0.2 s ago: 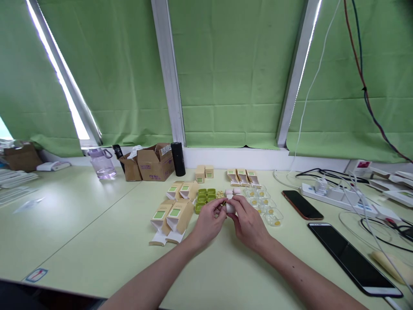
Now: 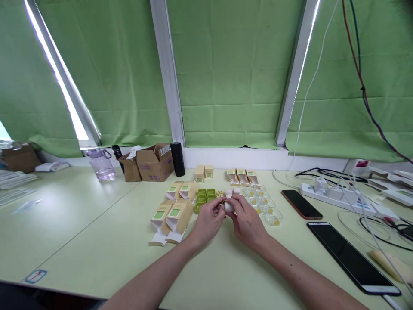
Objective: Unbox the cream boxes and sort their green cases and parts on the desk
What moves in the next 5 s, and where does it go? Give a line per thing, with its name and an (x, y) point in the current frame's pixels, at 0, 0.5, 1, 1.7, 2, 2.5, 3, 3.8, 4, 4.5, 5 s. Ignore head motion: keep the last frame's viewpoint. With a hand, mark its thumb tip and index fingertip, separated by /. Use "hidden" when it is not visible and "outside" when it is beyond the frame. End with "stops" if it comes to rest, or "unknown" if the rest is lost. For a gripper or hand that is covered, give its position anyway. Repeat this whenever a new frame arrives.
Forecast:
green square case: (225, 205) (222, 206) (220, 206) (225, 205) (225, 205) (223, 205) (225, 207) (223, 199) (220, 195) stops
white rounded insert: (229, 207) (229, 206) (227, 204) (231, 206) (230, 207) (229, 206) (232, 206) (240, 197) (240, 196) (241, 200) (240, 201)
left hand: (227, 205)/(232, 199) (225, 206)/(227, 201) (225, 213)/(225, 200) (226, 209)/(229, 197) (226, 207)/(230, 198) (224, 205)/(231, 198) (230, 214)/(230, 199) (223, 205)/(221, 192) (219, 201)/(216, 189) stops
right hand: (232, 212)/(225, 200) (233, 210)/(224, 200) (237, 209)/(233, 194) (235, 210)/(227, 199) (233, 212)/(226, 200) (233, 211)/(226, 199) (234, 211)/(229, 200) (244, 194)/(236, 195) (245, 195)/(236, 194) (236, 204)/(237, 192) (244, 206)/(240, 197)

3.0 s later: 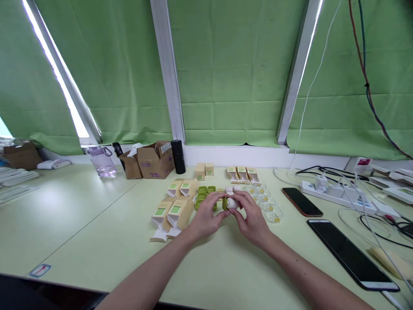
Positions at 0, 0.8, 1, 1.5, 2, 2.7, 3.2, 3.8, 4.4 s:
green square case: (225, 204) (223, 196) (221, 193) stops
white rounded insert: (232, 203) (241, 194) (240, 194) (241, 197) (240, 198) (241, 208) (239, 208) hidden hidden
left hand: (231, 211)/(231, 196) (223, 202)/(221, 189) (220, 198)/(217, 186) stops
right hand: (234, 208)/(229, 197) (245, 192)/(237, 192) (245, 192)/(236, 191) (237, 201)/(237, 189) (245, 203)/(240, 194) (250, 212)/(241, 209) (248, 212)/(241, 209) (238, 216)/(231, 207) (236, 217)/(230, 205)

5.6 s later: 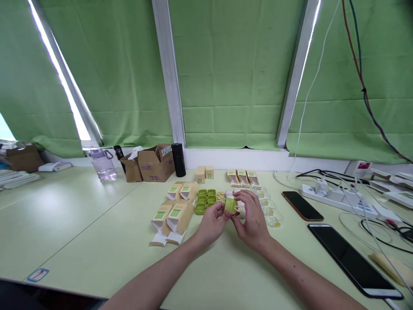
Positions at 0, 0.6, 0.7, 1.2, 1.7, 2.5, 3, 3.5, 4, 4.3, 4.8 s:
left hand: (231, 212)/(233, 210) (228, 206)/(225, 198) (227, 206)/(225, 197) (228, 209)/(229, 205) (227, 208)/(228, 207) (226, 208)/(228, 211) (228, 211)/(227, 196) (230, 212)/(228, 198) (229, 215)/(231, 201) (229, 215)/(232, 204) (228, 215)/(233, 205)
right hand: (233, 213)/(234, 200) (232, 214)/(236, 201) (233, 214)/(237, 201) (233, 216)/(235, 202) (233, 217)/(233, 201) (231, 218)/(231, 204) (236, 215)/(230, 201) (236, 213)/(233, 196) (239, 211)/(231, 204) (238, 210)/(231, 208) (239, 209)/(233, 213)

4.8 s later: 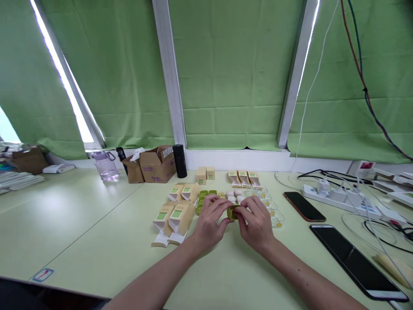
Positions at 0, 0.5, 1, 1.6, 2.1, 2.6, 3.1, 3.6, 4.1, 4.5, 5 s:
green square case: (232, 212) (232, 211) (231, 209) (230, 207) (213, 190) (212, 190) (211, 190) (210, 188) (211, 191) (209, 184) (215, 217)
left hand: (229, 216)/(234, 205) (229, 214)/(233, 203) (228, 213)/(232, 202) (226, 211)/(230, 199) (212, 196)/(208, 184) (211, 196)/(207, 186) (211, 196)/(208, 187) (208, 189)/(208, 195) (207, 190)/(209, 195) (212, 186)/(208, 193) (213, 223)/(212, 233)
right hand: (240, 210)/(234, 213) (239, 211)/(235, 215) (238, 211)/(234, 214) (236, 212)/(233, 215) (234, 208)/(231, 213) (228, 207)/(227, 208) (228, 208)/(228, 207) (223, 231)/(225, 235) (221, 244)/(220, 246) stops

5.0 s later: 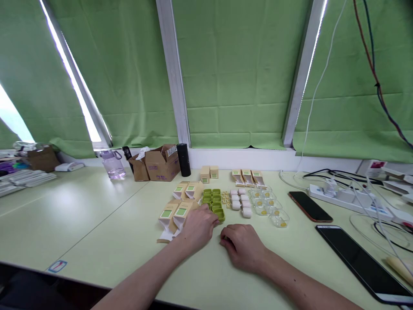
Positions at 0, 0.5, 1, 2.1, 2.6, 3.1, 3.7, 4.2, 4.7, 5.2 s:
closed cream box with green label: (214, 172) (214, 172) (214, 172) (214, 172) (214, 172) (218, 178) (228, 189) (235, 226) stops
left hand: (217, 221)/(216, 231) (214, 221)/(214, 231) (213, 221)/(214, 227) (212, 176)/(212, 166) (213, 179)/(215, 169) unknown
right hand: (226, 241)/(224, 244) (226, 242)/(224, 243) (226, 242)/(224, 244) (225, 243)/(223, 243) (223, 244)/(222, 239) (224, 240)/(225, 237) (251, 200)/(248, 197) (246, 230)/(243, 220) (248, 231)/(243, 219) (250, 221)/(245, 216)

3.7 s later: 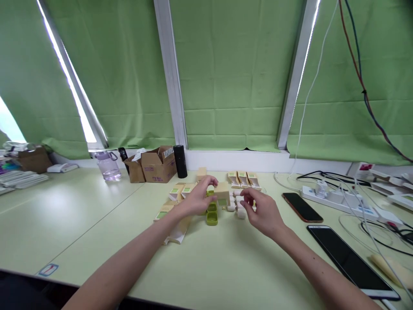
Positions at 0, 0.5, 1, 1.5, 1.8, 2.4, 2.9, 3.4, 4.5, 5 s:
closed cream box with green label: (222, 191) (229, 227) (228, 228) (228, 228) (229, 229) (231, 222) (228, 202) (224, 208) (227, 211) (228, 212)
left hand: (217, 196)/(218, 187) (223, 238)/(228, 214) (220, 229)/(226, 215) (217, 229)/(221, 224) (217, 232)/(220, 220) (228, 234)/(226, 214) (226, 209)/(227, 203) (225, 216)/(227, 213) (226, 220)/(228, 212) (228, 222)/(228, 212)
right hand: (244, 202)/(242, 199) (240, 231)/(237, 221) (242, 232)/(237, 220) (243, 223)/(239, 217) (244, 217)/(240, 212) (248, 206)/(247, 200) (236, 211)/(235, 195) (234, 219)/(231, 203) (234, 221)/(231, 205) (234, 217)/(233, 203)

